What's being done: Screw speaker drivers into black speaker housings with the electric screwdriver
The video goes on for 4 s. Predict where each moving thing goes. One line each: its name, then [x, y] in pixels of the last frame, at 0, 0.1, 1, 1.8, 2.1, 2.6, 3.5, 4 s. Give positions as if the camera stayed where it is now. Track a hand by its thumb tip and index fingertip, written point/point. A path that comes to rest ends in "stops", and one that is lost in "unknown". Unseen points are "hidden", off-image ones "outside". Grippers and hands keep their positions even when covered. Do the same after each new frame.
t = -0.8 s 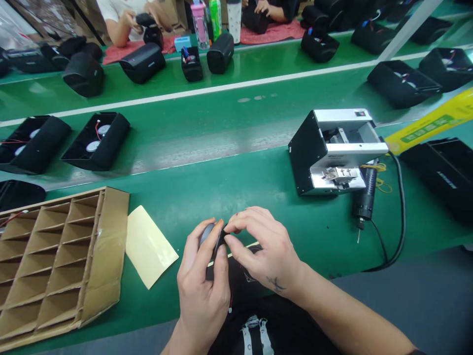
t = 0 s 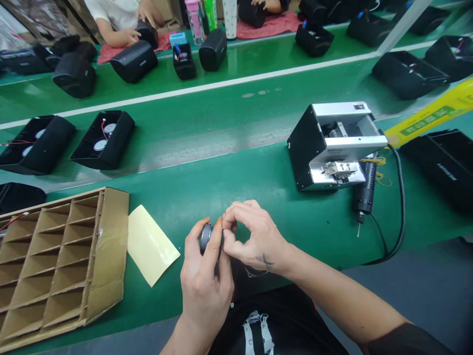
round speaker driver with red wire: [211, 240] [211, 238] [211, 242] [217, 239] [217, 241] [217, 241] [198, 212] [197, 213]
round speaker driver with red wire: hidden hidden hidden hidden hidden hidden [256, 231] [241, 197]
left hand: [220, 245]/[225, 220] [220, 244]/[224, 219] [216, 242]/[219, 221] [219, 242]/[226, 225] [221, 244]/[227, 224] [220, 240]/[228, 229] [197, 234]/[190, 213] [220, 274]/[217, 268]
right hand: [231, 230]/[230, 235] [230, 231]/[230, 235] [220, 233]/[217, 231] [229, 238]/[230, 244] [227, 233]/[228, 239] [225, 232]/[230, 234] [256, 220]/[257, 221] [249, 190]/[245, 181]

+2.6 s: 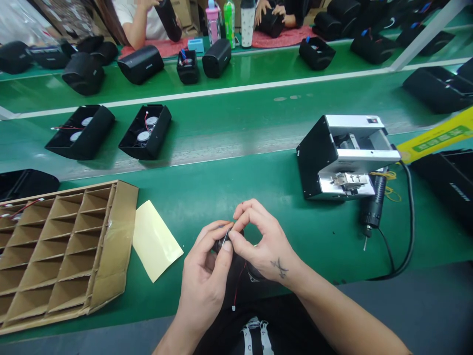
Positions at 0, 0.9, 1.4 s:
round speaker driver with red wire: [222, 242] [204, 211] [203, 212]
round speaker driver with red wire: hidden [262, 234] [249, 199]
left hand: [229, 240]/[236, 230] [204, 233]/[198, 211] [222, 275]/[220, 269]
right hand: [234, 233]/[239, 235] [263, 224]/[263, 225] [257, 194]/[253, 185]

